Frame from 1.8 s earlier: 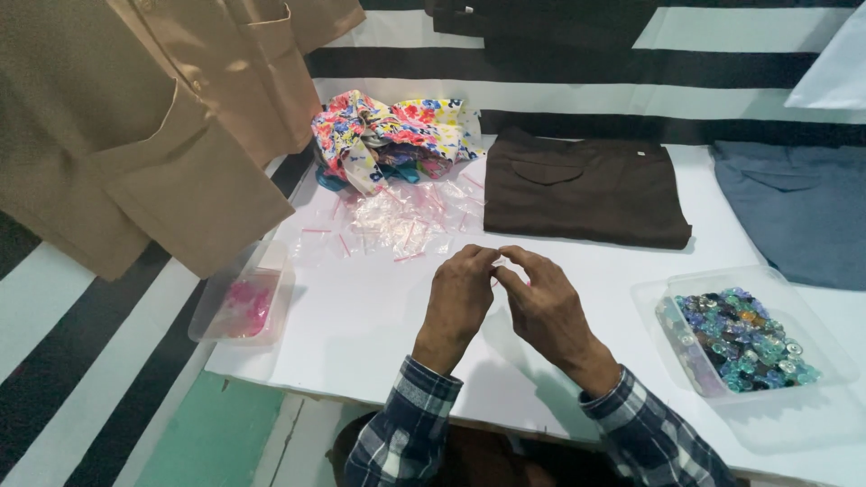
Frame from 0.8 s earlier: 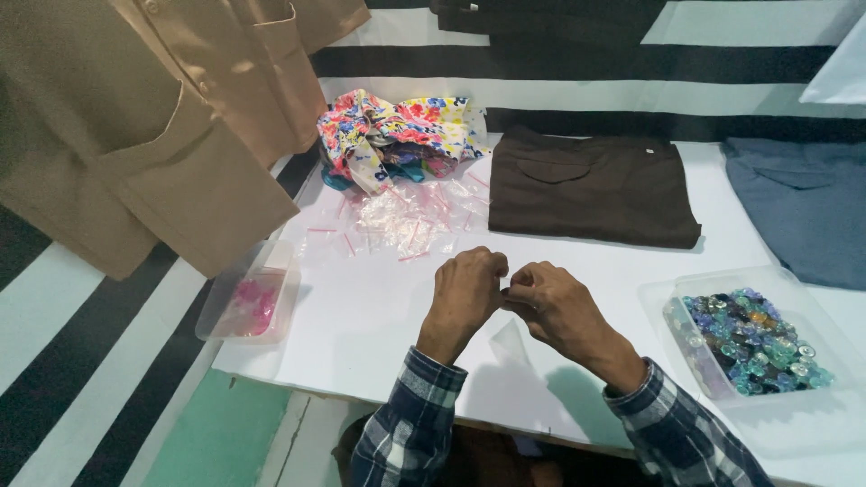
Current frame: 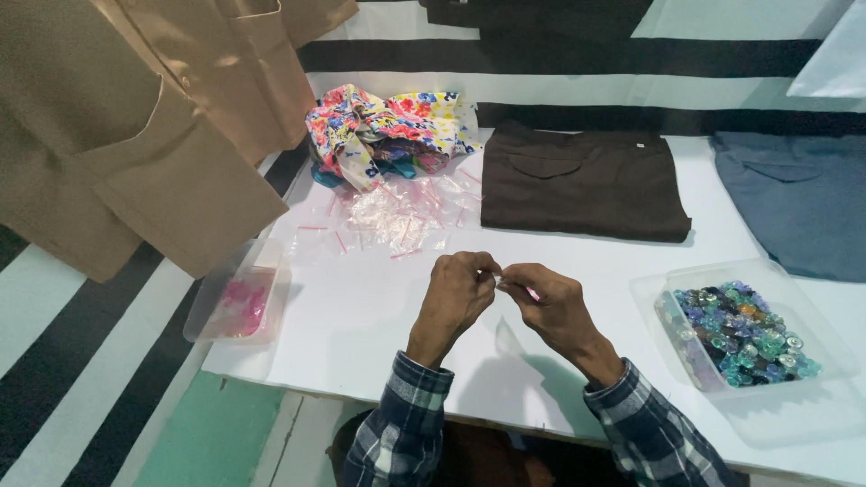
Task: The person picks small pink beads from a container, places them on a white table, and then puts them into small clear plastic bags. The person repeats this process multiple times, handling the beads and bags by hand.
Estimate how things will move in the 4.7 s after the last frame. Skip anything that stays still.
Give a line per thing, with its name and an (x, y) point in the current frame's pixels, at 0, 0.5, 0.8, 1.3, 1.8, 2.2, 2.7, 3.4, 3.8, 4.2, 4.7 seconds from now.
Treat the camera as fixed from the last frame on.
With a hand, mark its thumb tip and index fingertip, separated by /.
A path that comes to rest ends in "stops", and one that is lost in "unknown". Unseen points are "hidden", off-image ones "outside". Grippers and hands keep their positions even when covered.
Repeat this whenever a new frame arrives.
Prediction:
small pink bead: hidden hidden hidden hidden (535, 307) (535, 307) hidden hidden (543, 292) (505, 274) hidden
left hand: (487, 274)/(498, 269) (485, 265)/(492, 264) (481, 261)/(482, 259) (471, 264)/(477, 258) (466, 271)/(472, 267) (465, 274)/(471, 273) (461, 273)/(468, 268) (470, 272)/(478, 270) (470, 274)/(477, 270) (486, 273)/(493, 271) (486, 277)/(492, 274)
right hand: (506, 290)/(500, 278) (511, 281)/(500, 275) (506, 280)/(493, 273) (507, 281)/(488, 276) (519, 279)/(504, 257) (541, 310)/(537, 295) (538, 310)/(535, 296) (542, 309)/(537, 295) (545, 306)/(541, 291) (513, 283)/(511, 273) (509, 285)/(494, 273)

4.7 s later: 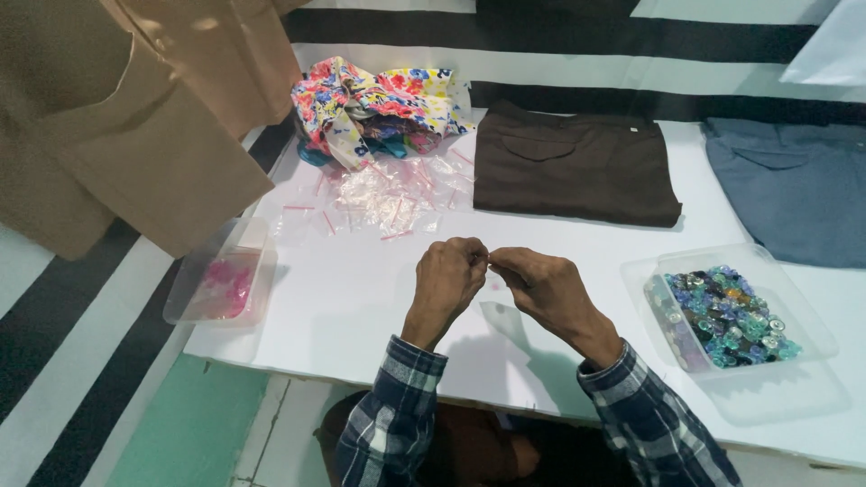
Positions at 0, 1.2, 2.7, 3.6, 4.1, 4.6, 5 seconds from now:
small pink bead: (516, 280) (516, 280) (516, 280) (516, 280) (514, 280) (492, 272) hidden
right hand: (501, 270)/(486, 257) (522, 270)/(516, 257) (521, 278)/(520, 267) (534, 283)/(527, 273) (519, 286)/(513, 276) (500, 277)/(491, 267) (548, 273)/(542, 263)

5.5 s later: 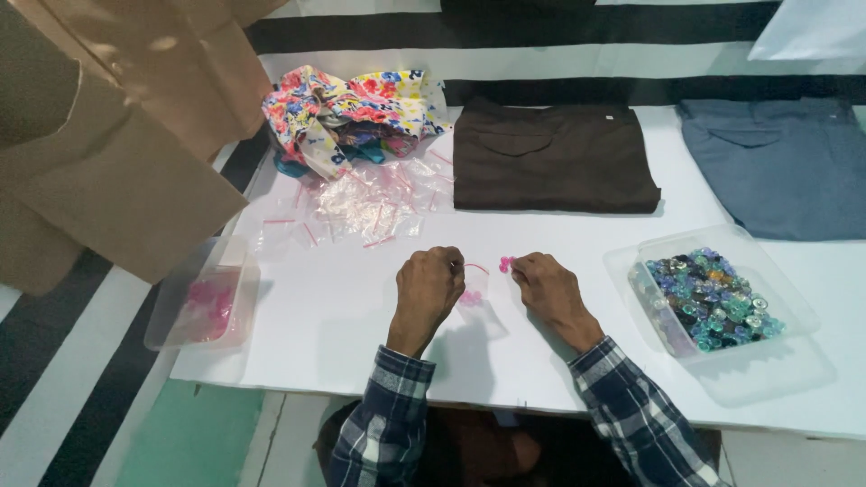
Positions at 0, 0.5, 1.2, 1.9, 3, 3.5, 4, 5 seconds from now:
small pink bead: (514, 269) (482, 274) hidden hidden hidden hidden hidden hidden
small pink bead: (505, 261) (505, 261) (505, 261) hidden (505, 255) (483, 268) hidden hidden
right hand: (515, 274)/(514, 268) (488, 277)/(479, 266) (525, 268)/(521, 254) (497, 269)/(486, 257) (510, 269)/(505, 260) (490, 271)/(480, 265) (505, 267)/(503, 255) (496, 266)/(489, 250)

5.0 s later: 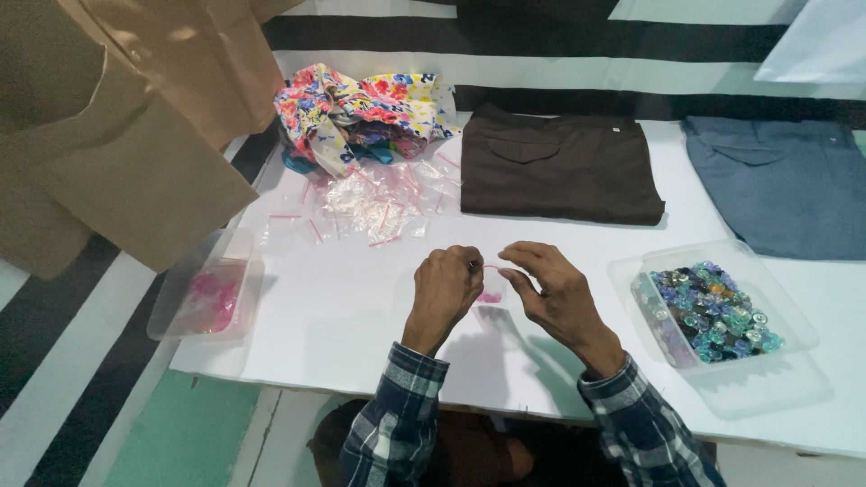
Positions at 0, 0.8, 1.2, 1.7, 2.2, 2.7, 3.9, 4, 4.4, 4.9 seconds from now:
small clear zip bag: (491, 285) (507, 289) (508, 288) (495, 270) (494, 261) (489, 268) (495, 273) (493, 275) (488, 269) (484, 273)
left hand: (472, 269)/(479, 272) (506, 273)/(506, 265) (505, 270)/(504, 267) (472, 251)/(470, 254) (473, 264)/(470, 261) (489, 272)/(474, 264) (491, 266)/(472, 257) (485, 262)/(473, 259) (473, 267)/(474, 269) (467, 269)/(466, 270)
right hand: (504, 270)/(498, 254) (512, 274)/(508, 265) (512, 263)/(509, 263) (509, 276)/(509, 269) (518, 259)/(520, 240) (504, 276)/(509, 254) (509, 273)/(507, 263) stops

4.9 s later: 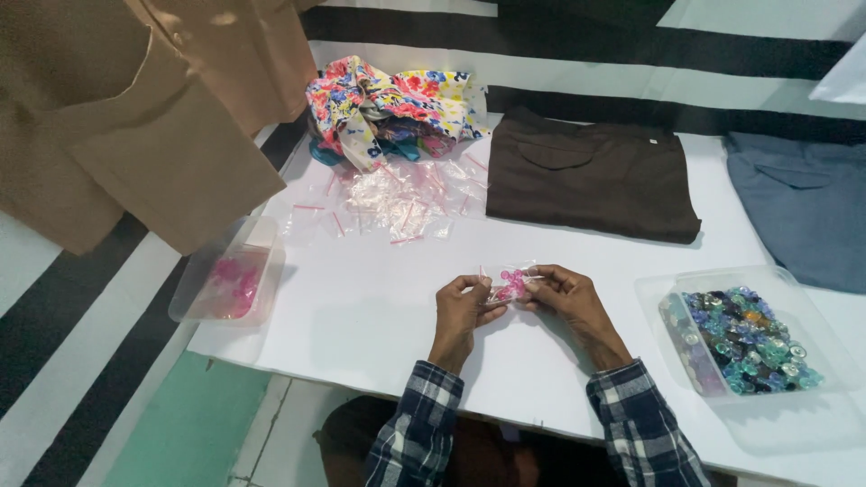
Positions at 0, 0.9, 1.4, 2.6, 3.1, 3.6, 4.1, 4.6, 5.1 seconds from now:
small clear zip bag: (507, 284) (482, 292) (352, 273) (230, 280) (233, 281) (258, 266) (263, 277) (263, 277) hidden
left hand: (490, 280)/(488, 279) (463, 303)/(459, 301) (322, 301)/(329, 298) (219, 297)/(232, 288) (232, 310)/(242, 310) (256, 283)/(250, 266) (450, 282)/(449, 268) (712, 313)/(713, 293) (738, 346)/(744, 344)
right hand: (527, 287)/(527, 271) (502, 292)/(501, 282) (364, 257)/(366, 248) (253, 266)/(241, 256) (248, 273)/(247, 266) (267, 259)/(275, 235) (491, 258)/(497, 242) (772, 295)/(764, 278) (819, 350)/(803, 337)

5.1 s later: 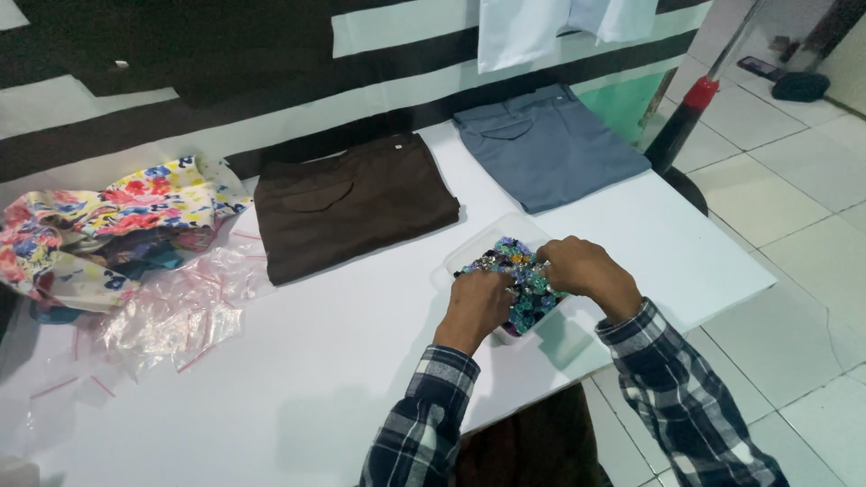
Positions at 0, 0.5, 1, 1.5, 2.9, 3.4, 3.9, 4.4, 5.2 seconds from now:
left hand: (505, 294)/(511, 288) (501, 300)/(503, 296) (486, 287)/(498, 282) (502, 301)/(495, 307) (468, 295)/(480, 278) (471, 288)/(482, 274) (478, 286)/(485, 278) (473, 287)/(484, 277) (479, 284)/(488, 272)
right hand: (546, 269)/(538, 262) (515, 282)/(511, 259) (526, 263)/(518, 258) (498, 285)/(481, 283) (498, 284)/(493, 278) (507, 279)/(497, 269) (519, 279)/(504, 273) (509, 276)/(503, 272) (517, 281)/(502, 262)

